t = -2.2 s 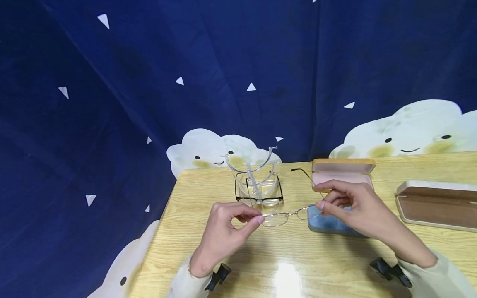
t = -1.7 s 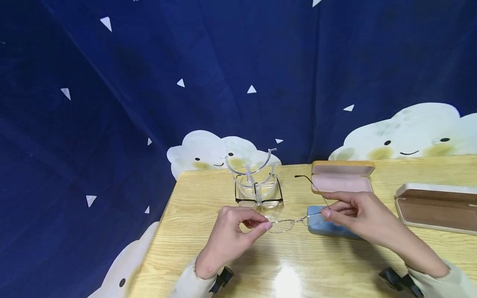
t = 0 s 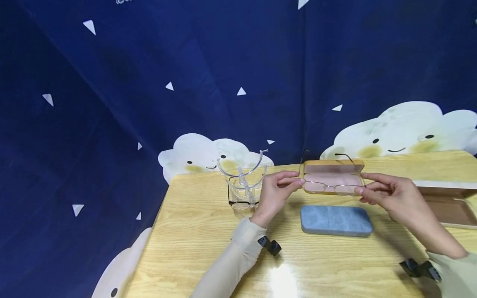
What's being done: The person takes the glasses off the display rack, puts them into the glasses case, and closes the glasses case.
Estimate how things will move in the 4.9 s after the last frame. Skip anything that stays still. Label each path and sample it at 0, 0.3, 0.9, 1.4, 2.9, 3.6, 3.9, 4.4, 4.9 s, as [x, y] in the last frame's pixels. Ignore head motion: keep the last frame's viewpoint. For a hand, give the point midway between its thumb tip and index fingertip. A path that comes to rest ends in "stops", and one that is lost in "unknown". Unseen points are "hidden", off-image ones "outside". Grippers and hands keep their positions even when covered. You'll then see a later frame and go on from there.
right hand: [361, 181] [359, 184] [358, 187] [358, 188] [356, 189] [357, 187] [355, 185] [361, 180] [356, 183]

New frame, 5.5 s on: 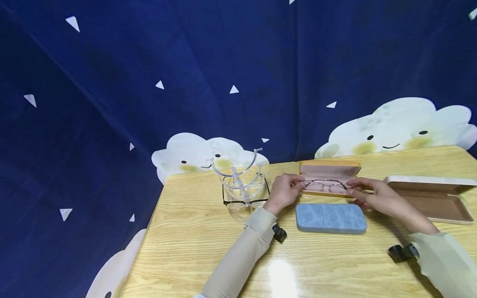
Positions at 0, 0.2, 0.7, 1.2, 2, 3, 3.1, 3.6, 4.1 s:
left hand: [306, 182] [305, 183] [306, 186] [302, 180] [304, 171] [303, 177] [305, 182] [307, 188] [307, 180]
right hand: [348, 187] [350, 188] [350, 188] [358, 186] [359, 176] [357, 179] [356, 181] stops

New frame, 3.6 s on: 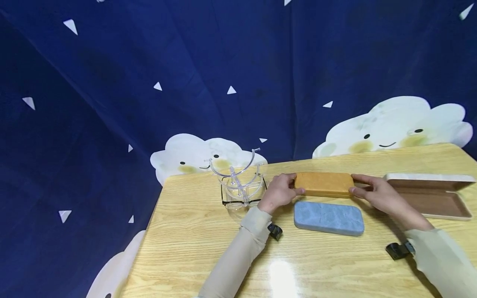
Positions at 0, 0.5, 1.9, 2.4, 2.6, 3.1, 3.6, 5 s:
left hand: [305, 187] [305, 179] [242, 203] [225, 195] [226, 194] [225, 193] [229, 200] [231, 202]
right hand: [352, 182] [350, 180] [289, 187] [274, 190] [272, 190] [267, 194] stops

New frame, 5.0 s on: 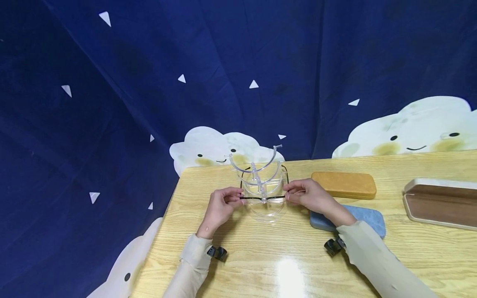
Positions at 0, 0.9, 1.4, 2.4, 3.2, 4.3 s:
black half-rim glasses: [264, 199] [264, 196] [267, 202] [292, 219] [332, 187] [347, 178]
left hand: [247, 197] [245, 194] [247, 203] [268, 220] [306, 177] [320, 170]
right hand: [285, 193] [286, 188] [292, 193] [317, 206] [360, 182] [379, 178]

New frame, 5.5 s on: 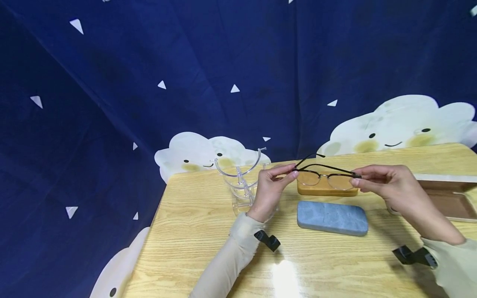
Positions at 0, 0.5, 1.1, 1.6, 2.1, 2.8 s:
black half-rim glasses: [324, 176] [325, 178] [326, 177] [330, 177] [346, 182] [387, 192]
left hand: [299, 169] [300, 170] [303, 172] [306, 175] [322, 183] [358, 191]
right hand: [354, 177] [354, 178] [355, 176] [357, 173] [375, 179] [416, 187]

